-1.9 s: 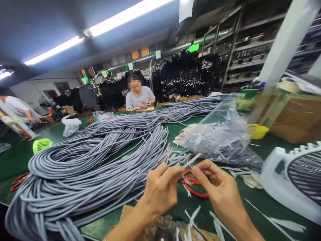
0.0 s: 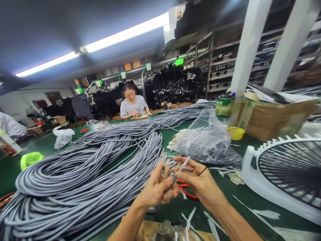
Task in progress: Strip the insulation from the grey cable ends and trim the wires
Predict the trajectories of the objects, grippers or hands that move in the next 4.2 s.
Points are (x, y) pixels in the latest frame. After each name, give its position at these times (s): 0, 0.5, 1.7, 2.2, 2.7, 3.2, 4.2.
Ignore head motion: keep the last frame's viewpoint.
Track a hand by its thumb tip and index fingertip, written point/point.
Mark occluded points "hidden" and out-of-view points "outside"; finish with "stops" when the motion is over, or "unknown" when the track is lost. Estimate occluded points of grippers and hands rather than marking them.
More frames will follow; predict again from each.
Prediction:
grey cable: (173, 173) (162, 167) (169, 174) (168, 175) (169, 174) (177, 176) (169, 173)
left hand: (174, 177)/(166, 177) (166, 172)/(164, 162) (171, 178)/(168, 172) (171, 175)/(169, 173) (172, 175)/(170, 173) (172, 179)/(180, 184) (169, 174)/(173, 185)
right hand: (175, 173)/(173, 161) (175, 169)/(177, 159) (177, 175)/(175, 176) (176, 176)/(174, 180) (176, 175)/(172, 183) (182, 165)/(186, 181) (183, 163)/(179, 167)

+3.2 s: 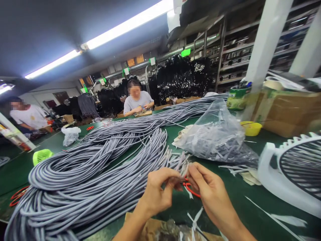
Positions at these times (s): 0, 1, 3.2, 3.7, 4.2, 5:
grey cable: (182, 175) (172, 172) (172, 176) (177, 177) (179, 182) (182, 184)
left hand: (176, 178)/(184, 183) (171, 174)/(177, 185) (170, 177)/(174, 169) (170, 178)/(177, 175) (176, 182)/(178, 183) (183, 185)/(180, 184)
right hand: (187, 164)/(191, 180) (187, 161)/(184, 165) (181, 181)/(182, 197) (193, 178)/(182, 170) (197, 177)/(183, 176) (189, 175)/(186, 181)

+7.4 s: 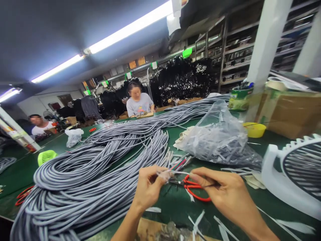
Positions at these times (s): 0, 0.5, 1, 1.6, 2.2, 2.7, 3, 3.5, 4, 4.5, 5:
grey cable: (169, 173) (169, 174) (166, 173) (175, 181) (153, 165) (158, 163) (179, 178) (177, 181) (174, 180) stops
thin dark metal pick: (210, 185) (208, 189) (202, 180) (208, 175) hidden hidden hidden (220, 194) (225, 192) (232, 195) (240, 197)
left hand: (169, 172)/(173, 178) (168, 173)/(175, 171) (157, 167)/(166, 177) (173, 181)/(180, 184) (153, 163)/(155, 169) (159, 165)/(161, 164) (178, 180)/(181, 179) (175, 179)/(181, 186) (175, 181)/(180, 181) (173, 182)/(177, 179) (171, 179)/(175, 178)
right hand: (190, 172)/(189, 181) (191, 173)/(187, 179) (191, 172)/(186, 179) (201, 167)/(191, 171) (164, 196)/(162, 202) (178, 171)/(175, 171) (181, 173)/(178, 173) (181, 180)/(177, 179) (188, 172)/(182, 174) (190, 174)/(184, 173) (196, 168)/(189, 162)

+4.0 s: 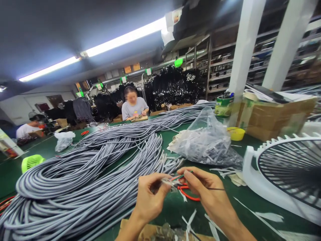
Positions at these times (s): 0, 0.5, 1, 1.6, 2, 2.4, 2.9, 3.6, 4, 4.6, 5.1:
grey cable: (170, 181) (169, 182) (167, 181) (163, 170) (161, 166) (169, 171) (169, 177) (161, 188) (165, 185) (168, 184) (174, 176)
red-handled scissors: (186, 189) (186, 189) (186, 189) (182, 186) (190, 174) (191, 175) (191, 179) (212, 163) (182, 192) (196, 188) (201, 183)
thin dark metal pick: (215, 189) (220, 192) (227, 193) (199, 200) (182, 205) hidden hidden hidden hidden hidden hidden
left hand: (170, 181)/(174, 181) (168, 183)/(173, 180) (166, 180)/(170, 179) (167, 174)/(166, 162) (163, 171)/(162, 160) (172, 176)/(171, 168) (169, 179)/(174, 169) (168, 189)/(168, 197) (170, 193)/(176, 203) (168, 183)/(166, 176) (172, 175)/(170, 183)
right hand: (182, 172)/(176, 174) (184, 174)/(179, 173) (189, 168)/(183, 163) (191, 187)/(181, 187) (194, 176)/(191, 177) (177, 176)/(186, 177) (178, 180)/(187, 180) (191, 165)/(198, 166) (173, 194)/(177, 192) (178, 185)/(188, 188) (181, 176)/(190, 184)

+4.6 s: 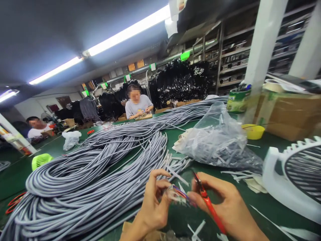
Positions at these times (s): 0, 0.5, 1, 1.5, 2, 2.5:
grey cable: (172, 190) (178, 181) (178, 184) (167, 183) (161, 180) (165, 183)
red-handled scissors: (205, 196) (210, 191) (209, 190) (195, 194) (192, 194) (191, 194)
left hand: (171, 189)/(170, 181) (176, 180)/(174, 188) (181, 188)/(179, 183) (169, 189)/(166, 197) (166, 191)/(166, 200) (173, 192)/(174, 200)
right hand: (183, 192)/(195, 196) (186, 181)/(197, 191) (184, 182)/(195, 188) (178, 187)/(190, 195) (180, 188)/(192, 199) (180, 190)/(187, 198)

